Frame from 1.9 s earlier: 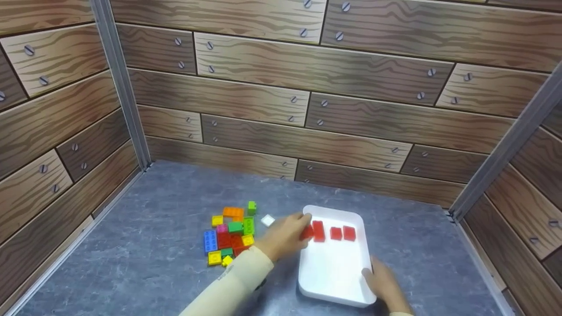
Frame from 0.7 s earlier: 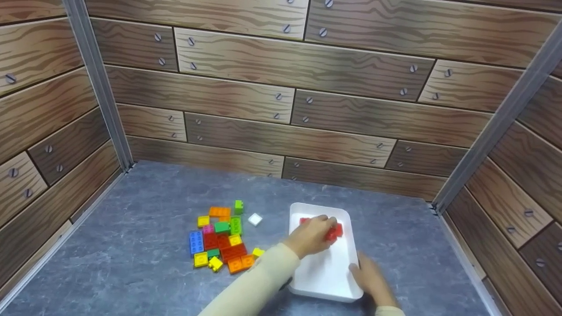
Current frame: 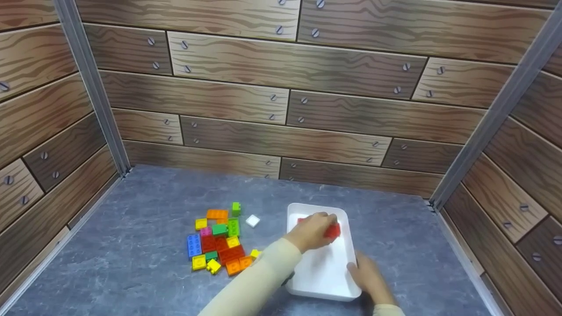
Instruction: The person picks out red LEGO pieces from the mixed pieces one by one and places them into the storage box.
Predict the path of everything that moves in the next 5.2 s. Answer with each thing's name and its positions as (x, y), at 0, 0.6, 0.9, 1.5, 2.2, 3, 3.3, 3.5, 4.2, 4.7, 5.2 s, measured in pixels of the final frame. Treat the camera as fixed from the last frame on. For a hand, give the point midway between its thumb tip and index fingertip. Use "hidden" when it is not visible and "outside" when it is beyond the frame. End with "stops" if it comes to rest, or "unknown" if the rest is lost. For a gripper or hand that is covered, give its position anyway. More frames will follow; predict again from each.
small red LEGO brick: (331, 232) (336, 232) (336, 234) (336, 239) stops
left hand: (341, 233) (345, 234) (347, 235) (346, 240) (350, 236) (324, 225) (313, 228) (303, 224) (257, 219) (229, 239) (222, 246)

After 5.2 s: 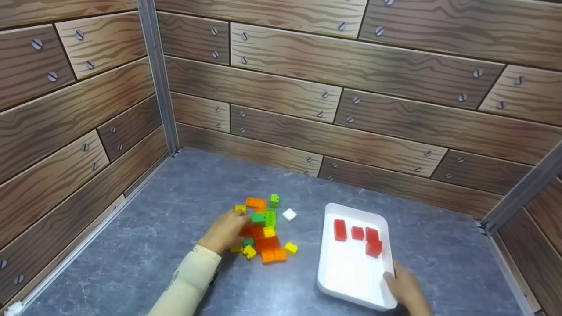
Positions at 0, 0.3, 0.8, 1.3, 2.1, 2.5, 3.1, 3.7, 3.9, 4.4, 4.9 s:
small red LEGO brick: (247, 231) (247, 231) (246, 231) (244, 232) (248, 230) (259, 218) (283, 222) (299, 229) (305, 229) (324, 232) (347, 234)
left hand: (258, 234) (257, 235) (255, 235) (253, 237) (261, 228) (273, 221) (298, 226) (311, 236) (317, 235) (336, 239) (358, 241)

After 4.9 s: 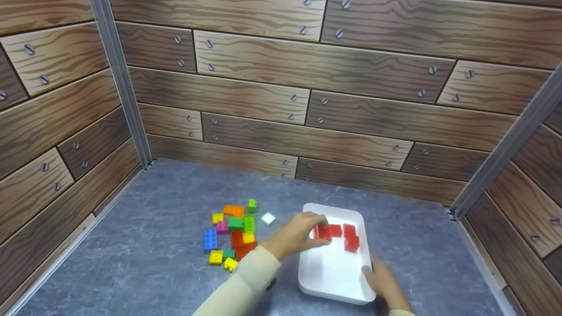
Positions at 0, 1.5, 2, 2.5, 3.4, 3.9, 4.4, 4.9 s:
small red LEGO brick: (323, 233) (341, 235) (344, 234) (343, 241) (340, 248) stops
left hand: (335, 238) (350, 240) (353, 241) (350, 245) (347, 252) (348, 251) (356, 244) (338, 241)

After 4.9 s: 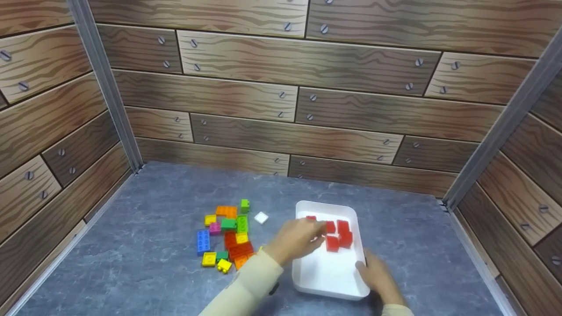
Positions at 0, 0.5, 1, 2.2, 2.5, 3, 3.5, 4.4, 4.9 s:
long red LEGO brick: (241, 251) (241, 251) (241, 251) (241, 251) (242, 249) (243, 245) (252, 232) (271, 230) (281, 230)
left hand: (331, 238) (299, 237) (265, 248) (247, 250) (246, 251) (248, 245) (259, 231) (285, 224) (301, 229)

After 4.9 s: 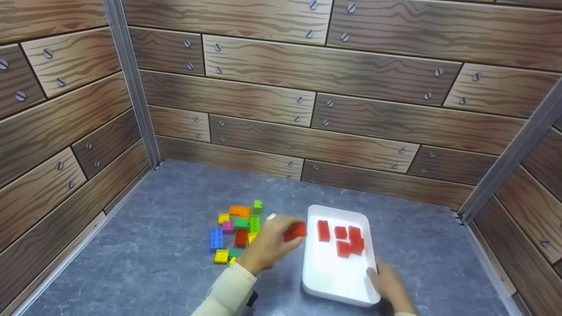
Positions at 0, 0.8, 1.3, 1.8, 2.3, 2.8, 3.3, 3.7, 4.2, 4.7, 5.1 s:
long red LEGO brick: (295, 231) (330, 247) (331, 259) (335, 268) (335, 266) (332, 267) (331, 267) (331, 267) (327, 260) stops
left hand: (313, 232) (341, 249) (339, 262) (341, 268) (344, 265) (343, 266) (344, 267) (343, 268) (333, 256) (300, 251) (274, 236)

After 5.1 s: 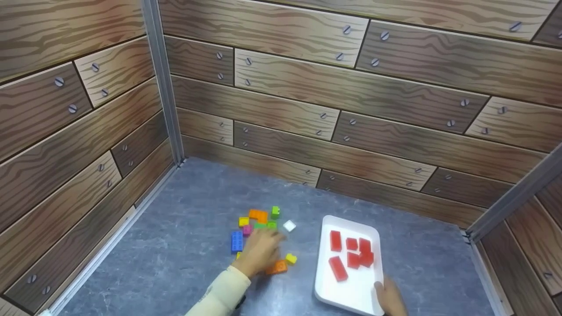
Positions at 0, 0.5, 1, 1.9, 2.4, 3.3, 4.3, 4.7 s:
small red LEGO brick: (260, 242) (260, 242) (260, 242) (262, 240) (263, 237) (278, 237) (293, 245) (304, 252)
left hand: (291, 244) (276, 243) (272, 245) (272, 243) (273, 240) (289, 238) (305, 245) (315, 255)

